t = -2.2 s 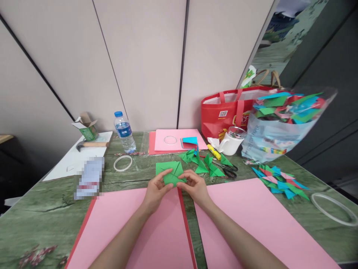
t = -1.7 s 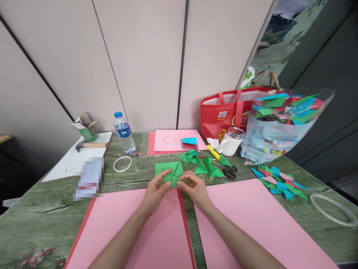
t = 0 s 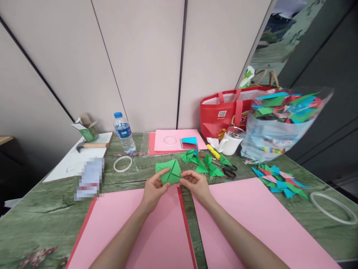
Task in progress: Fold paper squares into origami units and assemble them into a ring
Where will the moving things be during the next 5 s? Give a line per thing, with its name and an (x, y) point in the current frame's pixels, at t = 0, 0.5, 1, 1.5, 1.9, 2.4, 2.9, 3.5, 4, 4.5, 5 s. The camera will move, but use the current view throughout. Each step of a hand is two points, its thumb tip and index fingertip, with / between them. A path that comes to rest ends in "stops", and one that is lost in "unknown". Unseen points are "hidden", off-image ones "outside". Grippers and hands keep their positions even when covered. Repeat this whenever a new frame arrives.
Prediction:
folded green origami unit: (172, 173) (172, 174) (174, 175) (174, 175) (175, 177) (173, 175) (173, 180) (174, 180) (174, 183) (173, 186) (174, 177)
left hand: (172, 183)/(169, 169) (174, 184)/(171, 171) (175, 184)/(174, 172) (175, 185)/(172, 170) (175, 186)/(172, 172) (172, 185)/(170, 170) (170, 180)/(169, 170) (169, 182)/(172, 178) (171, 187)/(175, 182) (172, 185)/(176, 184) (169, 185)/(174, 182)
right hand: (180, 180)/(182, 176) (178, 183)/(180, 180) (177, 183)/(183, 180) (177, 184)/(182, 180) (176, 186)/(181, 180) (180, 181)/(181, 178) (182, 180)/(179, 176) (182, 180)/(179, 179) (180, 185)/(175, 186) (177, 190)/(174, 191) (180, 185)/(176, 183)

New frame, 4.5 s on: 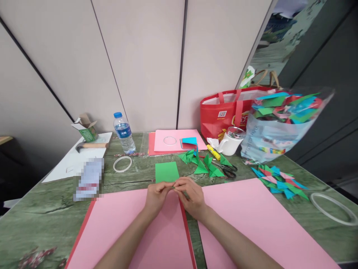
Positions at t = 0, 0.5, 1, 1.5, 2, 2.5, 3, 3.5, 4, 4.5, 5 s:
folded green origami unit: (173, 186) (174, 177) (176, 175) (176, 172) (175, 172) (175, 174) (176, 177) (176, 178) (170, 182) (171, 179) (173, 177)
left hand: (172, 185)/(177, 185) (169, 185)/(174, 182) (172, 185)/(173, 184) (172, 183)/(172, 181) (172, 183)/(171, 178) (173, 183)/(170, 182) (174, 184)/(171, 183) (171, 182)/(171, 181) (170, 182)/(170, 177) (170, 181)/(165, 171) (173, 185)/(167, 169)
right hand: (178, 190)/(175, 191) (180, 186)/(176, 184) (179, 184)/(180, 184) (178, 182)/(180, 185) (178, 182)/(180, 183) (177, 183)/(177, 183) (176, 186)/(185, 184) (175, 187)/(181, 177) (175, 185)/(176, 181) (177, 183)/(180, 176) (175, 188)/(177, 177)

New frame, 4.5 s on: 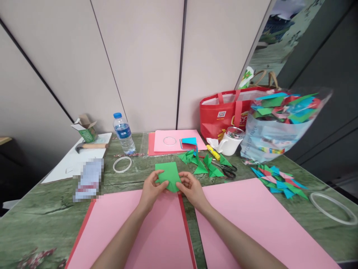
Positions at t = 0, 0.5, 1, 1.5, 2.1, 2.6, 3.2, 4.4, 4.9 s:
folded green origami unit: (170, 179) (172, 177) (173, 180) (172, 182) (172, 183) (173, 188) (171, 183) stops
left hand: (170, 181)/(165, 171) (172, 185)/(167, 169) (173, 186)/(169, 171) (173, 186)/(170, 175) (172, 183)/(167, 182) (173, 186)/(170, 185) (171, 182)/(165, 176) (174, 185)/(171, 188) (174, 184)/(170, 185)
right hand: (177, 183)/(179, 176) (174, 188)/(177, 177) (176, 188)/(175, 178) (175, 188)/(173, 180) (176, 184)/(178, 177) (174, 186)/(175, 185) (175, 186)/(177, 180) (176, 184)/(181, 181) (175, 186)/(177, 179)

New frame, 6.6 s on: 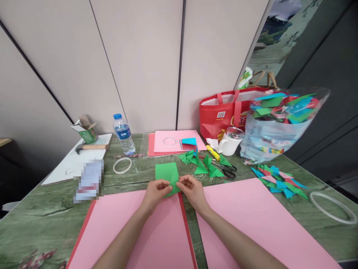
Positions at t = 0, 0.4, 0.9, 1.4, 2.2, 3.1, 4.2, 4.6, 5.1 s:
folded green origami unit: (173, 185) (175, 184) (172, 183) (174, 185) (173, 184) (194, 168) hidden hidden hidden
left hand: (175, 186)/(172, 186) (174, 185)/(171, 188) (173, 184)/(170, 182) (175, 187)/(172, 185) (176, 186)/(168, 191) (173, 185)/(173, 183) (161, 186)/(160, 172) (157, 176)/(150, 169) (161, 175)/(154, 168)
right hand: (177, 183)/(180, 182) (175, 188)/(173, 180) (176, 187)/(171, 182) (177, 183)/(176, 183) (176, 184)/(179, 182) (197, 167)/(197, 165) (173, 187)/(169, 179) (173, 186)/(169, 178) (177, 180)/(172, 178)

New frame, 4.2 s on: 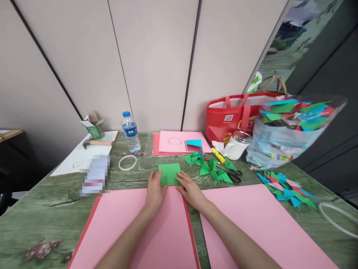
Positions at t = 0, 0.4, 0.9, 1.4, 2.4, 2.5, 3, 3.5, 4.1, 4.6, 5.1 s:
green paper square: (169, 174) (170, 173) (170, 171) (170, 174) (174, 180) (174, 180) (174, 181) (175, 181) (175, 180) (175, 182) (176, 183)
left hand: (165, 185)/(165, 171) (162, 175)/(155, 167) (166, 175)/(159, 167) (175, 181)/(172, 172) (171, 179)/(168, 173) (172, 180)/(168, 171) (171, 180)/(169, 172) (172, 179)/(169, 172) (171, 179)/(170, 173) (173, 180)/(170, 176) (176, 182)/(173, 178)
right hand: (177, 187)/(174, 179) (177, 187)/(173, 179) (182, 180)/(176, 178) (179, 184)/(178, 184) (178, 183)/(178, 177) (178, 183)/(178, 177) (179, 183)/(178, 177) (179, 182)/(179, 176) stops

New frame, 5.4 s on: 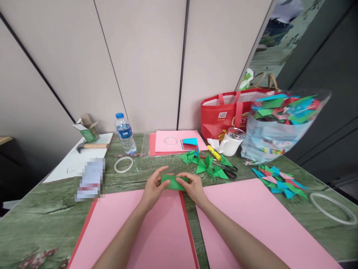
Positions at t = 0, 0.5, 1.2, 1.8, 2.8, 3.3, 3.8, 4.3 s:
left hand: (171, 181)/(170, 168) (170, 182)/(173, 175) (169, 181)/(171, 174) (169, 180)/(170, 173) (170, 181)/(171, 175) (172, 183)/(172, 178) stops
right hand: (177, 179)/(176, 178) (177, 179)/(176, 177) (173, 187)/(180, 165) (174, 186)/(177, 171) (176, 183)/(177, 180) stops

